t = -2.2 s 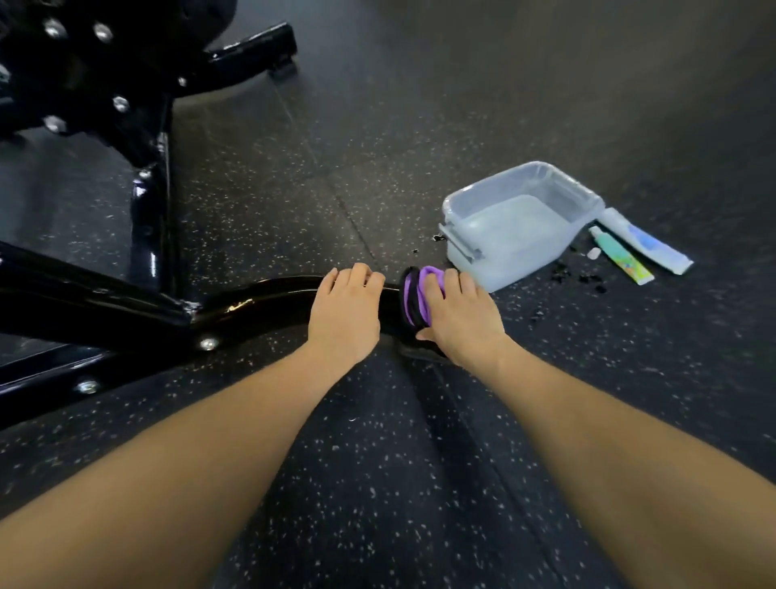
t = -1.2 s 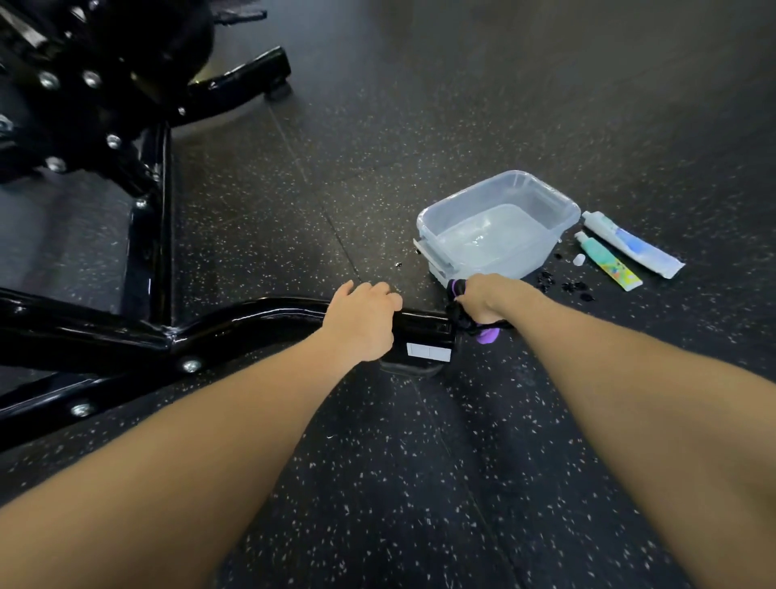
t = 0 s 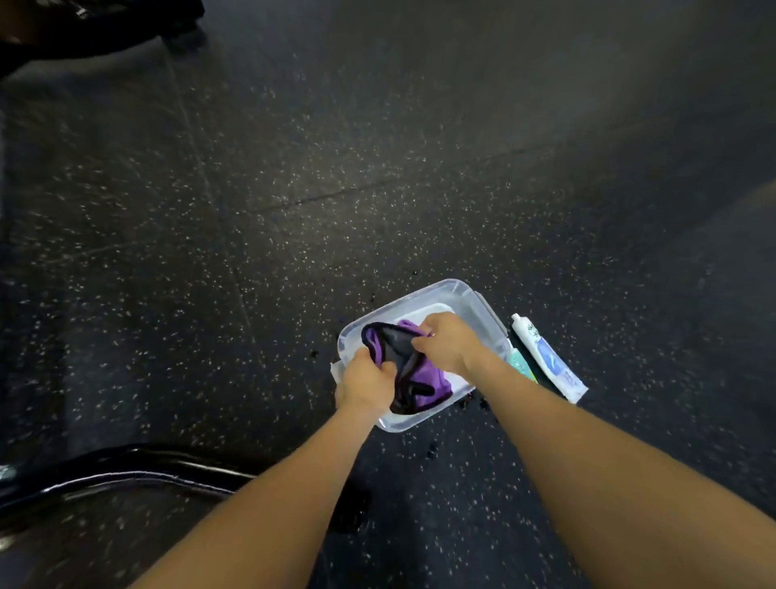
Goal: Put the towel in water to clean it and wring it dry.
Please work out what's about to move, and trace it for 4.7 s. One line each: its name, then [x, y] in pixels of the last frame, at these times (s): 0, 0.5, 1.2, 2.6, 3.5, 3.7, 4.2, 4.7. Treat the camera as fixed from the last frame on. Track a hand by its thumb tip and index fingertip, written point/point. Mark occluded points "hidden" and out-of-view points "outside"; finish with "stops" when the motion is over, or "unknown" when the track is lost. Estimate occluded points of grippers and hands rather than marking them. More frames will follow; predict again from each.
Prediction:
gray and purple towel: [406, 364] [427, 350] [428, 348] [424, 365] [408, 365] [413, 368] [418, 378] [405, 374]
left hand: [384, 360]/[374, 360] [384, 341]/[391, 318] [404, 317]/[409, 319] [407, 334]/[420, 344] [399, 358]/[379, 344] [393, 340]/[405, 352] [404, 336]/[424, 352] [406, 340]/[380, 342]
right hand: [419, 339]/[428, 346] [461, 324]/[447, 315] [455, 344]/[448, 329] [406, 351]/[409, 347] [417, 363]/[410, 351] [408, 341]/[408, 345] [411, 320]/[413, 332] [417, 360]/[407, 339]

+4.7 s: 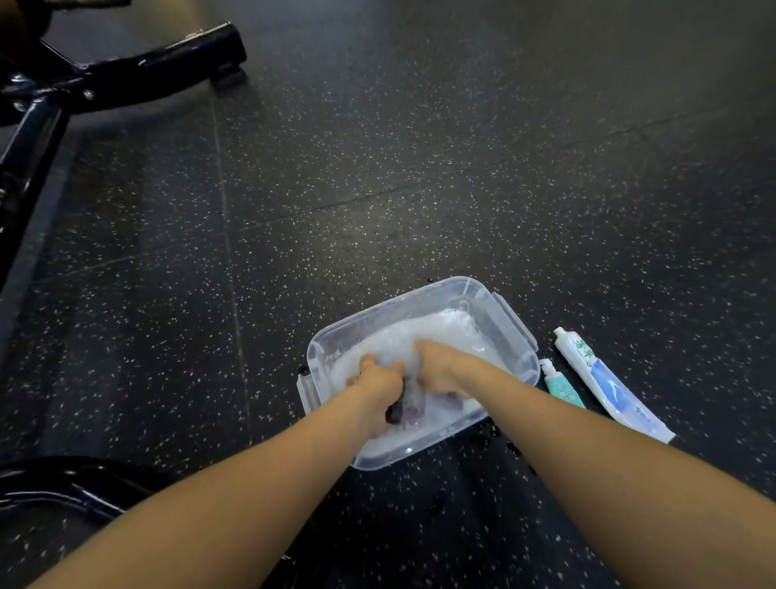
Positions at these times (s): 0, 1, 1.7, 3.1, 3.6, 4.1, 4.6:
gray and purple towel: [407, 398] [412, 394] [423, 391] [412, 374] [417, 368] [437, 339] [407, 348]
left hand: [405, 354]/[381, 358] [394, 360]/[377, 349] [407, 354]/[423, 364] [400, 356]/[385, 347] [429, 413]/[408, 352] [454, 363]/[451, 365] [443, 324]/[443, 343]
right hand: [421, 381]/[413, 355] [422, 405]/[412, 369] [409, 333]/[413, 352] [416, 346]/[422, 341] [441, 356]/[409, 353] [467, 335]/[451, 307] [469, 383]/[411, 347]

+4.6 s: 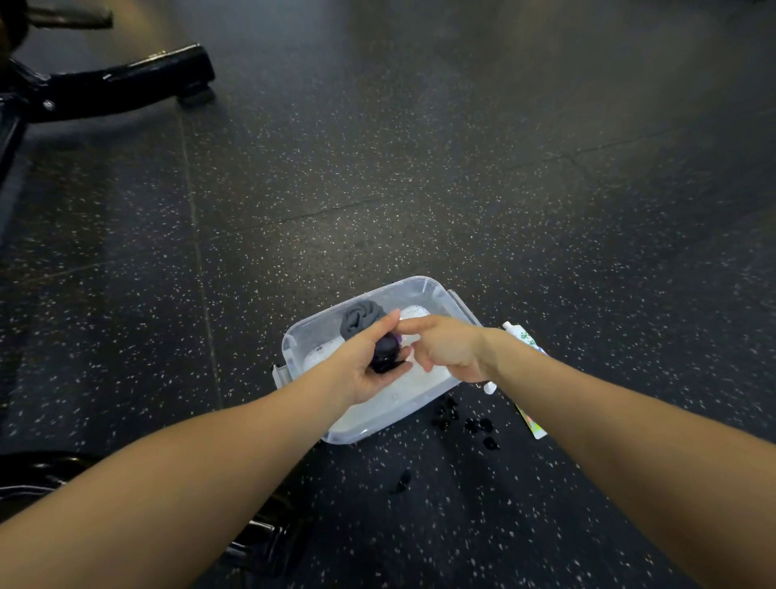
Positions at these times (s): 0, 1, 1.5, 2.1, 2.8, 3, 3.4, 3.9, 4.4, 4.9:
gray and purple towel: [373, 336] [386, 349] [380, 348] [377, 351] [381, 351] [384, 345] [379, 342] [384, 329] [386, 328] [380, 334]
left hand: [404, 315]/[405, 332] [378, 368]/[378, 365] [369, 353]/[367, 348] [395, 318]/[402, 352] [390, 378]/[384, 362] [379, 367]/[378, 363] [363, 348]/[369, 351] [367, 329]/[371, 318] [365, 325]/[369, 314] [380, 368]/[374, 330]
right hand: [427, 364]/[377, 336] [386, 350]/[386, 338] [393, 364]/[393, 360] [401, 344]/[387, 316] [396, 350]/[374, 331] [393, 341]/[373, 321] [390, 354]/[388, 353] [387, 354]/[390, 342] [386, 356]/[387, 341] [383, 343]/[376, 314]

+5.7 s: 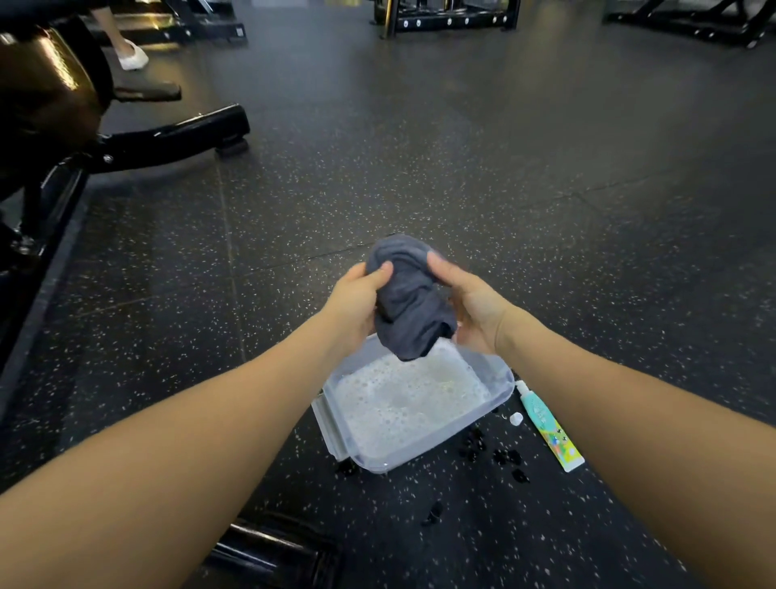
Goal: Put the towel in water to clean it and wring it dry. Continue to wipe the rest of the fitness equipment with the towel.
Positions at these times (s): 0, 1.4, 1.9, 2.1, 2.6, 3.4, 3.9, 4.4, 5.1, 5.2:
gray and purple towel: [410, 299] [409, 271] [408, 282] [409, 273] [394, 290] [380, 290] [396, 281] [372, 305] [156, 375] [136, 395]
left hand: [393, 267]/[395, 264] [351, 260]/[333, 230] [337, 282]/[339, 259] [329, 241]/[327, 253] [352, 230]/[363, 247] [374, 247]/[375, 246] [358, 248]/[365, 268] [355, 287]/[329, 264] [149, 369]/[145, 351] [119, 408]/[135, 369]
right hand: [422, 260]/[399, 281] [510, 204]/[481, 207] [487, 205]/[492, 223] [493, 206]/[491, 228] [413, 260]/[405, 254] [410, 293]/[402, 278] [397, 245]/[397, 218] [392, 283]/[413, 248] [140, 322]/[147, 343] [117, 357]/[125, 365]

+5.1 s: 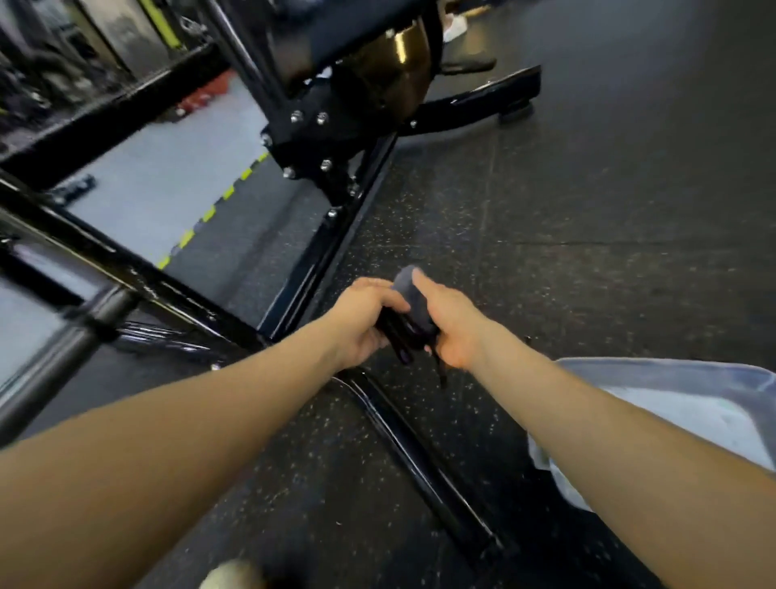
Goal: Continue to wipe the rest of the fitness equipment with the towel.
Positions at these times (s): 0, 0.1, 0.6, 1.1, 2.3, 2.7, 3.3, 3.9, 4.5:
gray and purple towel: [410, 316] [394, 326] [300, 336] [267, 341] [286, 348] [274, 367] [290, 352] [288, 349] [324, 365]
left hand: [410, 311]/[408, 295] [386, 334]/[398, 306] [239, 329]/[253, 316] [219, 334]/[228, 318] [217, 327]/[227, 311] stops
right hand: [411, 271]/[408, 287] [390, 292]/[391, 299] [301, 324]/[307, 310] [268, 333]/[273, 324] [282, 377]/[282, 338] [269, 406]/[266, 393] [296, 386]/[283, 356] [296, 382]/[276, 357] [332, 426]/[316, 409]

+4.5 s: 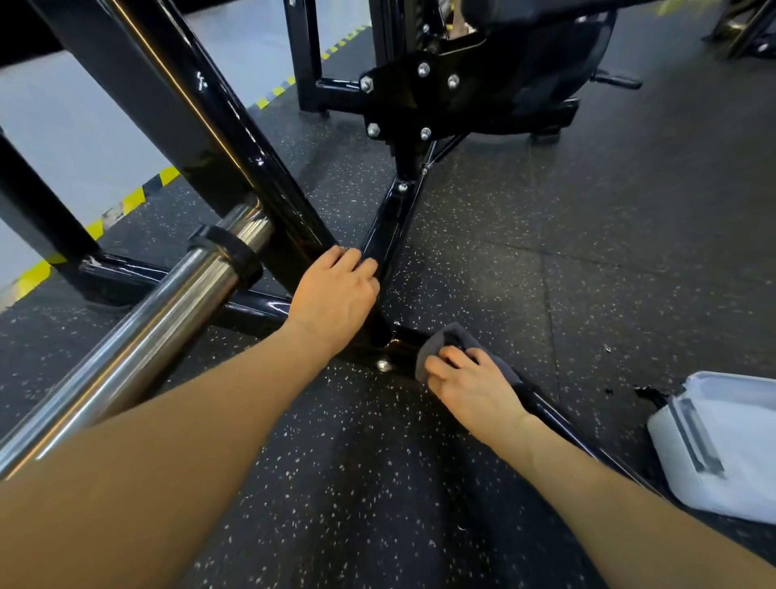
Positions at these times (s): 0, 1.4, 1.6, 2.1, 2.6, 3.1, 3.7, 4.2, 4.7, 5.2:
gray and purple towel: [453, 352] [532, 336] [494, 372] [513, 376] outside hidden hidden hidden hidden hidden
left hand: [363, 287]/[371, 276] [455, 313]/[464, 299] [447, 325]/[454, 309] [409, 369]/[423, 339] outside unknown
right hand: [463, 421]/[445, 400] [530, 332]/[510, 312] [505, 381]/[475, 355] [496, 414]/[475, 406] outside unknown

